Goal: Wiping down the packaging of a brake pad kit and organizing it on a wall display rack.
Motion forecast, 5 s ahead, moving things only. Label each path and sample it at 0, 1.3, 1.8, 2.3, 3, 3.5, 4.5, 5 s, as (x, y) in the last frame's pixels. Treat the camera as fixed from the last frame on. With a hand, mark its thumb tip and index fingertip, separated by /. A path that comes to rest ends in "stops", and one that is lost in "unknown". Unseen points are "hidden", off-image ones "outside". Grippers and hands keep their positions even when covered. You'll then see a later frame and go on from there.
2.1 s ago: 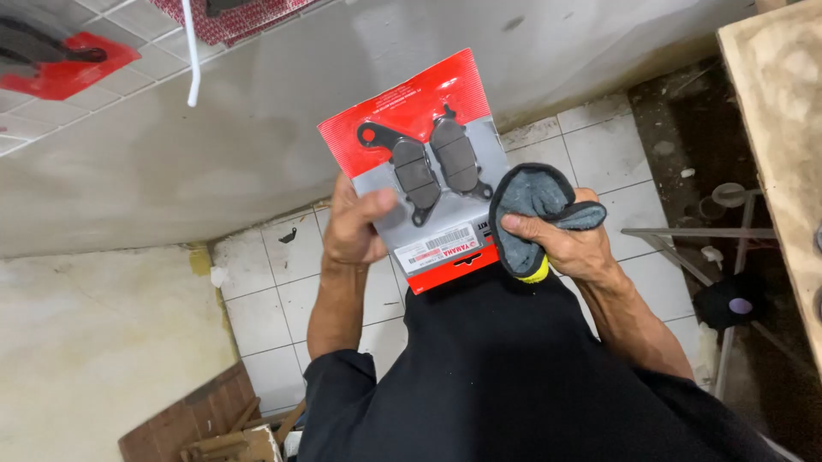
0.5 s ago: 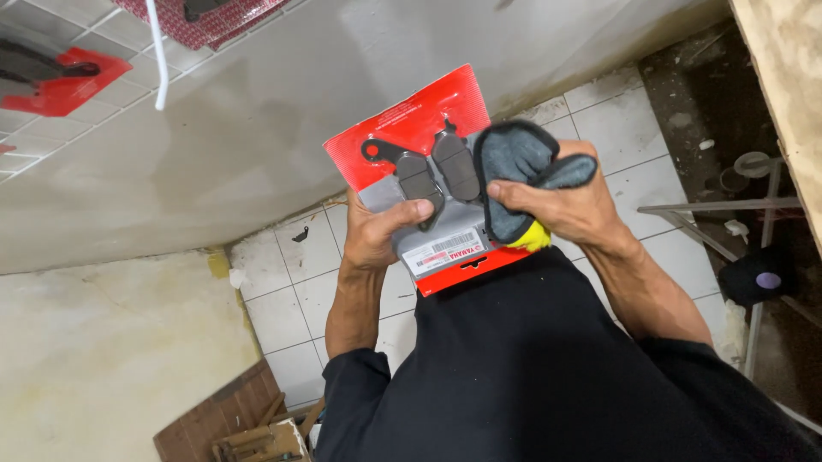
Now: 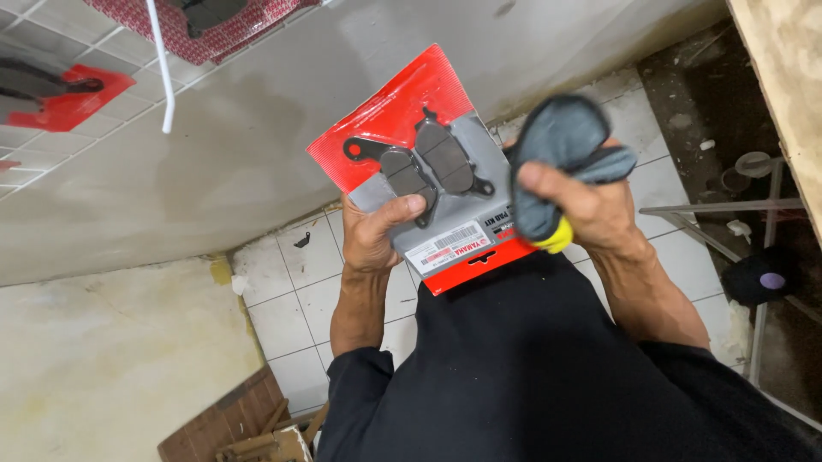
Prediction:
yellow and grey microfiber cloth: (563, 167) (536, 173) (547, 136) (532, 162) (621, 148) (507, 173) (500, 150) (507, 169)
left hand: (423, 203)/(404, 177) (433, 205)/(418, 180) (432, 208)/(417, 185) (428, 208)/(416, 184) (422, 207)/(417, 190) (440, 217)/(441, 205) (439, 218)/(428, 196) (420, 217)/(411, 202)
right hand: (511, 170)/(529, 167) (500, 185)/(550, 193) (501, 140)/(518, 157) (494, 179)/(528, 177) (602, 131)/(640, 111) (457, 173)/(461, 152) (450, 179)/(434, 167) (473, 193)/(461, 162)

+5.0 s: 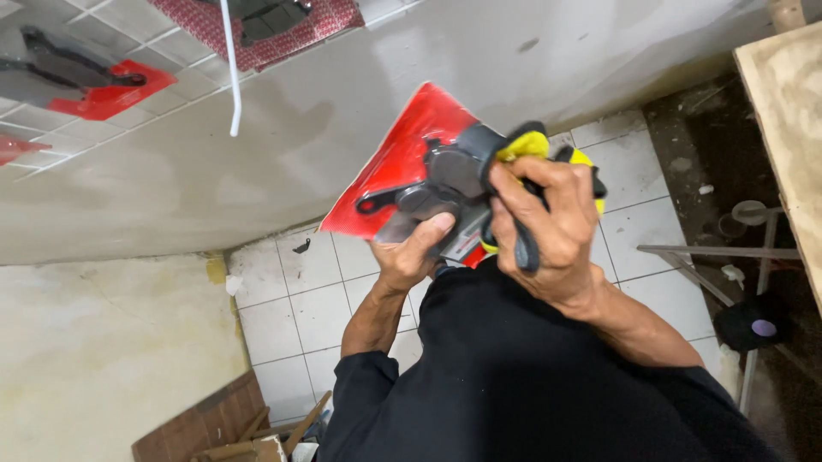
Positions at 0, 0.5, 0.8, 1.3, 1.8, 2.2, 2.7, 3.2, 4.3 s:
red and grey Yamaha brake pad package: (434, 180) (429, 166) (444, 175) (444, 179) (451, 185) (459, 200) (463, 205) (453, 196) (464, 194)
yellow and grey microfiber cloth: (533, 180) (544, 181) (535, 172) (531, 183) (528, 171) (554, 151) (563, 153) (537, 173) (542, 202)
left hand: (440, 222)/(434, 206) (432, 215)/(419, 185) (449, 221)/(442, 202) (453, 223)/(443, 195) (463, 230)/(453, 205) (461, 238)/(458, 218) (460, 241)/(457, 217) (457, 232)/(453, 226) (473, 235)/(463, 216)
right hand: (497, 201)/(491, 170) (479, 212)/(469, 185) (476, 209)/(458, 174) (475, 222)/(455, 188) (467, 212)/(452, 174) (480, 204)/(476, 168) (510, 175)/(490, 146) (475, 210)/(456, 178) (488, 221)/(474, 190)

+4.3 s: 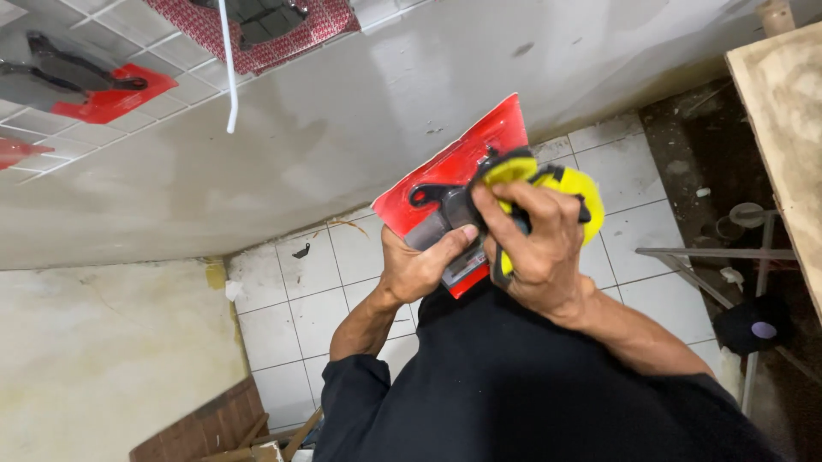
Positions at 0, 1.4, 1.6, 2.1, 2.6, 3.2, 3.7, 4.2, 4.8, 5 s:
red and grey Yamaha brake pad package: (462, 196) (452, 186) (456, 190) (453, 185) (465, 196) (475, 224) (477, 219) (465, 201) (481, 216) (479, 223)
yellow and grey microfiber cloth: (539, 203) (522, 204) (506, 167) (517, 191) (525, 179) (546, 163) (534, 159) (545, 185) (584, 175) (565, 158)
left hand: (472, 237)/(462, 218) (462, 224)/(452, 205) (474, 230)/(463, 205) (468, 223)/(457, 202) (484, 232)/(474, 214) (500, 238)/(493, 217) (478, 246)/(474, 246) (457, 237)/(450, 209) (467, 243)/(466, 233) (466, 243)/(469, 223)
right hand: (486, 222)/(473, 192) (493, 205)/(485, 200) (487, 179)/(481, 161) (500, 183)/(503, 187) (505, 161)/(514, 161) (479, 205)/(469, 187) (475, 198)/(469, 169) (520, 185)/(545, 119) (558, 174)/(562, 166) (572, 155)/(553, 122)

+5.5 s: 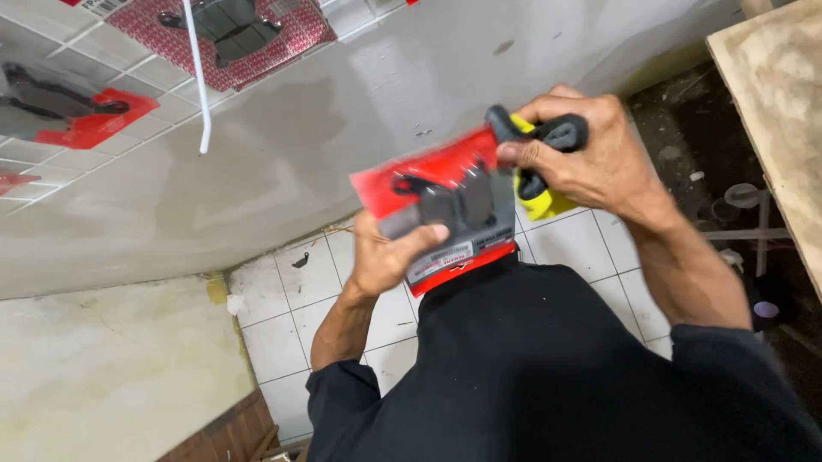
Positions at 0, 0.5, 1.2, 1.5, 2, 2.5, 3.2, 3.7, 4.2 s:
red and grey Yamaha brake pad package: (447, 205) (458, 202) (454, 183) (443, 155) (466, 195) (451, 197) (476, 212) (457, 196) (460, 213)
yellow and grey microfiber cloth: (537, 157) (540, 165) (580, 143) (478, 209) (482, 160) (472, 150) (478, 169) (443, 177) (487, 116)
left hand: (437, 233)/(431, 221) (459, 232)/(449, 212) (452, 214)/(443, 199) (405, 188)/(425, 175) (431, 210)/(439, 220) (378, 195)/(419, 157) (413, 204)/(464, 200) (365, 206)/(415, 169) (458, 233)/(444, 198)
right hand: (503, 155)/(509, 135) (494, 154)/(518, 160) (586, 133)/(598, 122) (455, 233)/(439, 199) (477, 162)/(461, 133) (468, 164)/(461, 137) (460, 182)/(455, 155) (447, 193)/(434, 147) (482, 138)/(500, 112)

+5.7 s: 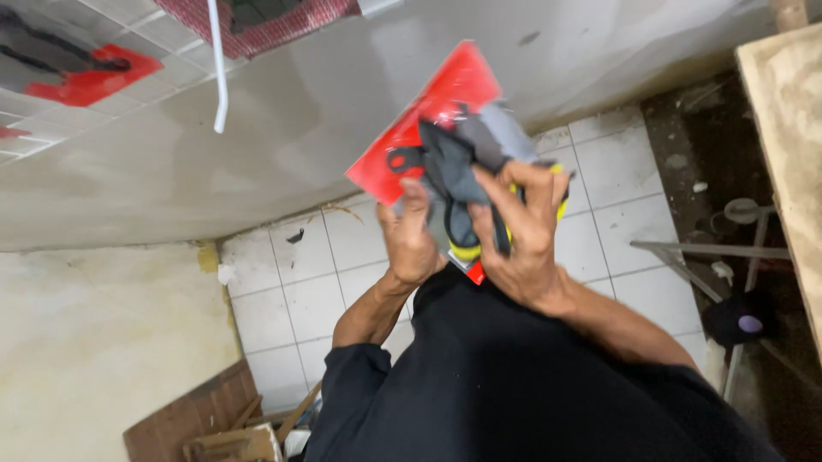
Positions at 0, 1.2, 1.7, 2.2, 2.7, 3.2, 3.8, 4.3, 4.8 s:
red and grey Yamaha brake pad package: (452, 157) (473, 194) (476, 190) (421, 156) (425, 154) (426, 163) (439, 158) (478, 174) (485, 176)
yellow and grey microfiber cloth: (482, 193) (523, 102) (545, 105) (557, 210) (507, 141) (499, 149) (497, 173) (473, 127) (455, 164)
left hand: (400, 193)/(412, 175) (469, 221)/(458, 203) (460, 215)/(457, 195) (383, 204)/(403, 165) (375, 187)/(419, 144) (364, 187)/(424, 148) (378, 191)/(442, 148) (403, 198)/(479, 158) (383, 196)/(443, 159)
right hand: (474, 201)/(471, 166) (505, 110)/(528, 74) (514, 112)/(527, 83) (528, 197)/(524, 182) (475, 184)/(476, 166) (485, 167)/(479, 155) (472, 204)/(468, 176) (440, 150)/(434, 112) (406, 210)/(409, 175)

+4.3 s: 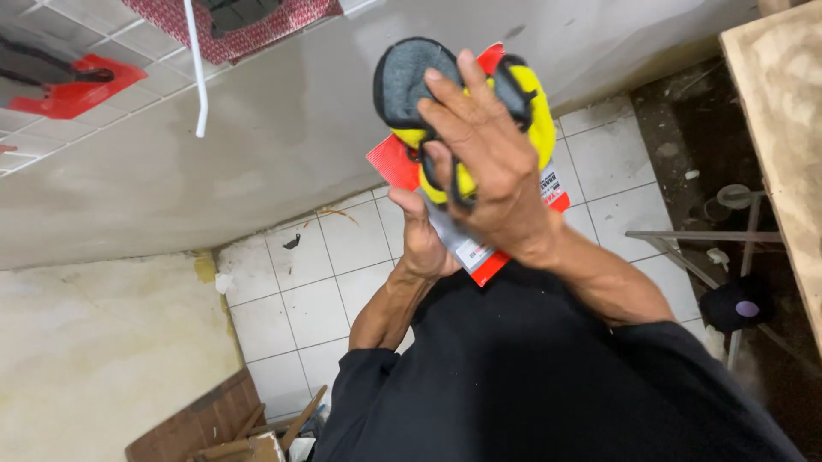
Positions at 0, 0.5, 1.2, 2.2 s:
red and grey Yamaha brake pad package: (469, 167) (476, 169) (421, 126) (568, 50)
yellow and grey microfiber cloth: (462, 118) (446, 156) (478, 251) outside
left hand: (395, 193)/(470, 151) (375, 191)/(434, 153) (347, 181)/(392, 124) (399, 221)/(319, 68)
right hand: (430, 142)/(423, 104) (398, 205)/(400, 169) (451, 288)/(443, 282) outside

